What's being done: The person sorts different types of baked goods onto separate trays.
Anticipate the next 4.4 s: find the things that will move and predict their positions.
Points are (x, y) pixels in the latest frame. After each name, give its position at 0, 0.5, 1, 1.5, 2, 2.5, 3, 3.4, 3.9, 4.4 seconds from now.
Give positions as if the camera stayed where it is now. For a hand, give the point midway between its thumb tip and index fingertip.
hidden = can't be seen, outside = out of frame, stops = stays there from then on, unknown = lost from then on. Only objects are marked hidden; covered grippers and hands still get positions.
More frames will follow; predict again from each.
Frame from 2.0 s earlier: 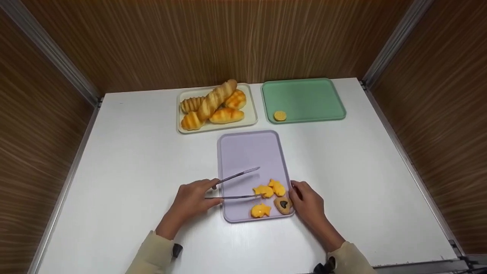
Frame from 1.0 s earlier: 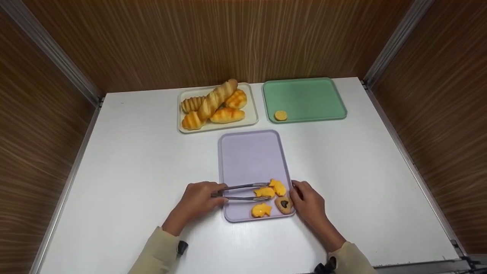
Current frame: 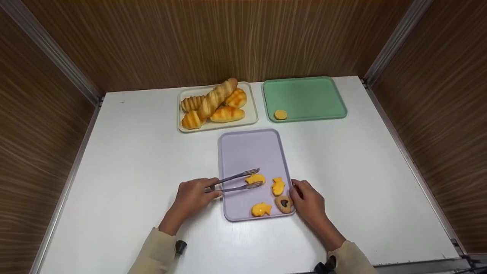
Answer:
metal tongs: (234, 183) (233, 183) (233, 181) (242, 167) (256, 142) (269, 123) (276, 116) (278, 116) (278, 114) (272, 122)
orange fish-shaped cookie: (256, 180) (256, 179) (256, 176) (265, 161) (277, 136) (288, 116) (292, 110) stops
left hand: (226, 185) (224, 186) (225, 185) (231, 171) (247, 147) (263, 128) (271, 123) (274, 121) (274, 120) (265, 132)

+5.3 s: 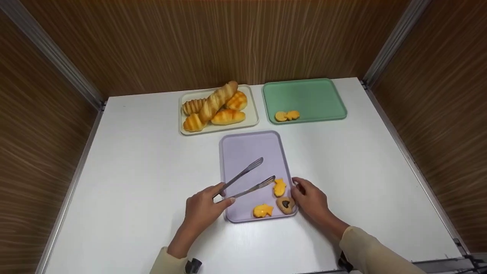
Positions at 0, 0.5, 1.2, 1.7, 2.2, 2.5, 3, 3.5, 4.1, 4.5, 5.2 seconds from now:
metal tongs: (244, 184) (239, 202) (236, 214) (236, 214) (235, 211) (233, 207) (238, 208) (238, 210) (237, 201) (238, 188) (251, 151)
orange fish-shaped cookie: (263, 211) (263, 211) (263, 211) (263, 211) (263, 209) (262, 202) (262, 202) (264, 204) (263, 196) (265, 180) (273, 142)
left hand: (234, 192) (231, 210) (227, 219) (226, 219) (226, 214) (226, 211) (229, 211) (229, 211) (228, 204) (230, 190) (243, 156)

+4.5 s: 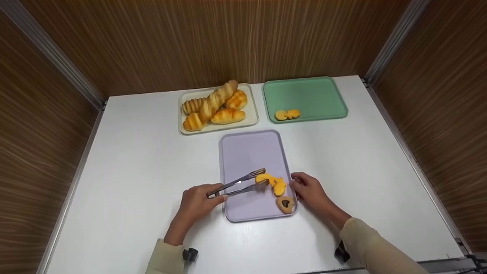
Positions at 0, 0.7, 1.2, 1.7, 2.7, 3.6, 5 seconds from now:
metal tongs: (237, 187) (250, 151) (264, 131) (275, 117) (273, 108) (262, 154) (255, 192)
orange fish-shaped cookie: (265, 180) (273, 142) (283, 123) (288, 109) (293, 99) stops
left hand: (229, 189) (243, 155) (258, 134) (270, 123) (268, 117) (254, 161) (247, 198)

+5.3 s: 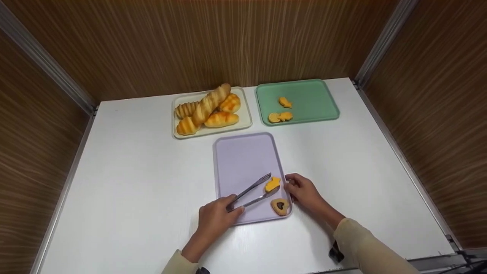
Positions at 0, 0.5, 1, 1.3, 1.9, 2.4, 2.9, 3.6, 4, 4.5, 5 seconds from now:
metal tongs: (252, 195) (252, 195) (251, 172) (250, 156) (259, 120) (266, 111) (261, 112) (263, 149) (254, 176) (249, 201) (253, 205)
orange fish-shaped cookie: (272, 184) (272, 184) (269, 162) (266, 145) (267, 110) (273, 105) stops
left hand: (245, 201) (245, 200) (245, 180) (245, 162) (255, 131) (264, 123) (260, 122) (257, 158) (245, 182) (241, 202) (245, 204)

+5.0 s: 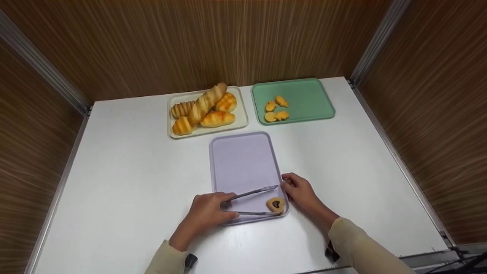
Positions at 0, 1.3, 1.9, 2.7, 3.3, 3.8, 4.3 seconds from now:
metal tongs: (250, 204) (247, 195) (246, 181) (263, 128) (281, 107) (287, 109) (274, 125)
heart cookie with chocolate center: (275, 205) (272, 191) (271, 174) (283, 122) (293, 102) (296, 105) (296, 105)
left hand: (242, 203) (239, 196) (237, 183) (256, 131) (276, 112) (281, 115) (267, 134)

